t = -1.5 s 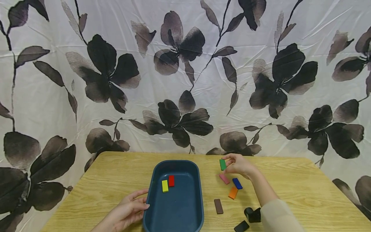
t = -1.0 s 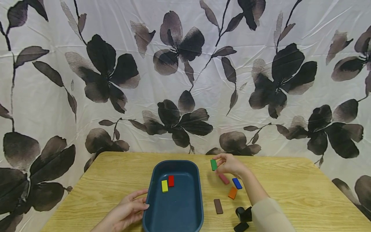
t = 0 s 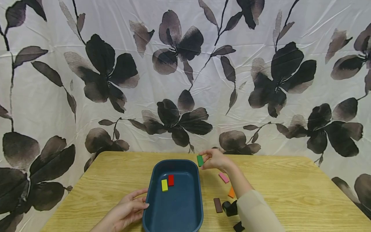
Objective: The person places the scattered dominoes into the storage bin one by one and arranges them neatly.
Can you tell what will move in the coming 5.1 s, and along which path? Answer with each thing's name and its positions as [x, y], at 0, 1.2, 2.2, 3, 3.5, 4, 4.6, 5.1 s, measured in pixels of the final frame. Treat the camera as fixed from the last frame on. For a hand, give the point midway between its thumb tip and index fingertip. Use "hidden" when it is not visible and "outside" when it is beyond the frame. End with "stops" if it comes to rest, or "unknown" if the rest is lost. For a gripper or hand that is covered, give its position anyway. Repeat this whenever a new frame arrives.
green domino: [201, 160] [180, 161] [175, 172] [177, 178] stops
right hand: [195, 161] [175, 162] [170, 173] [172, 179] [172, 179] [169, 173] [175, 163] [185, 160]

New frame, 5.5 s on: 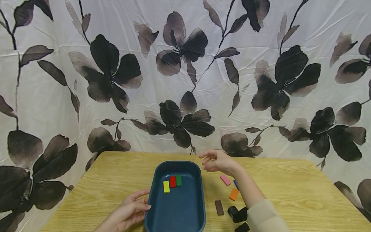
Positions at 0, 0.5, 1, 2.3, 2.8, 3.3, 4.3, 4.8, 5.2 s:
blue domino: [235, 184] [235, 184] [235, 184] [235, 184] [235, 184] [238, 184] [237, 179] [235, 174] [229, 171]
right hand: [196, 162] [209, 163] [220, 167] [234, 181] [233, 184] [231, 185] [231, 180] [228, 175] [222, 172]

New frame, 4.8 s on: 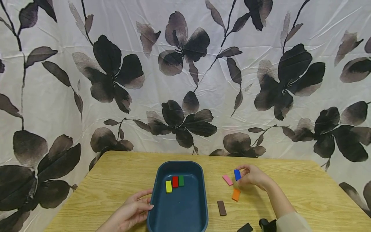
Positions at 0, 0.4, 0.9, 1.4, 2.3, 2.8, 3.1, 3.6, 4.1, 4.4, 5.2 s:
blue domino: [237, 175] [231, 171] [220, 166] [205, 162] [186, 162] [181, 167] [184, 168] [186, 172] [186, 175] [186, 179] [186, 180]
right hand: [231, 176] [224, 172] [214, 167] [199, 163] [180, 162] [175, 167] [178, 169] [180, 173] [181, 175] [180, 174] [201, 161]

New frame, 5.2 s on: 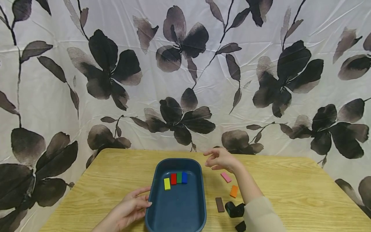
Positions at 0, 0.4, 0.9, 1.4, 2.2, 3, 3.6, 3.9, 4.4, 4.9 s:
orange domino: [234, 191] [234, 191] [234, 191] [234, 191] [234, 191] [233, 191] [234, 188] [232, 184] [231, 171] [222, 160]
right hand: [199, 159] [213, 163] [222, 168] [228, 175] [230, 186] [227, 192] [227, 188] [225, 185] [224, 172] [216, 161]

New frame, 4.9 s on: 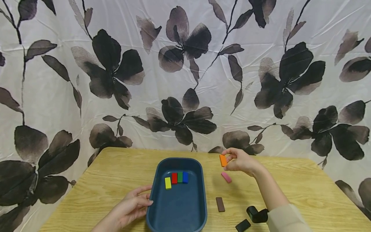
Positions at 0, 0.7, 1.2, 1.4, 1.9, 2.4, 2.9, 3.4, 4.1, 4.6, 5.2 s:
orange domino: [223, 160] [204, 159] [192, 162] [187, 164] [176, 169] [168, 176] [164, 185] [164, 191] stops
right hand: [217, 162] [198, 160] [186, 163] [181, 164] [170, 170] [164, 178] [159, 184] [159, 190] [164, 182] [170, 172] [182, 168]

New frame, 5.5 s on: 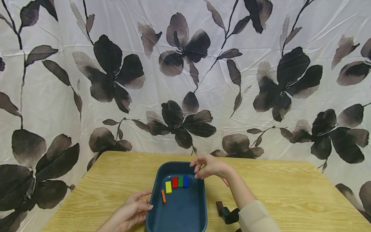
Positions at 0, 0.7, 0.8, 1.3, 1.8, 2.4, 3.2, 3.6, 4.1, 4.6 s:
pink domino: [225, 182] [225, 182] [225, 182] [225, 182] [225, 182] [226, 182] [223, 177] [217, 173] [205, 173] [194, 178]
right hand: [188, 171] [207, 173] [209, 174] [222, 175] [223, 180] [220, 182] [217, 178] [211, 174] [200, 175] [189, 179]

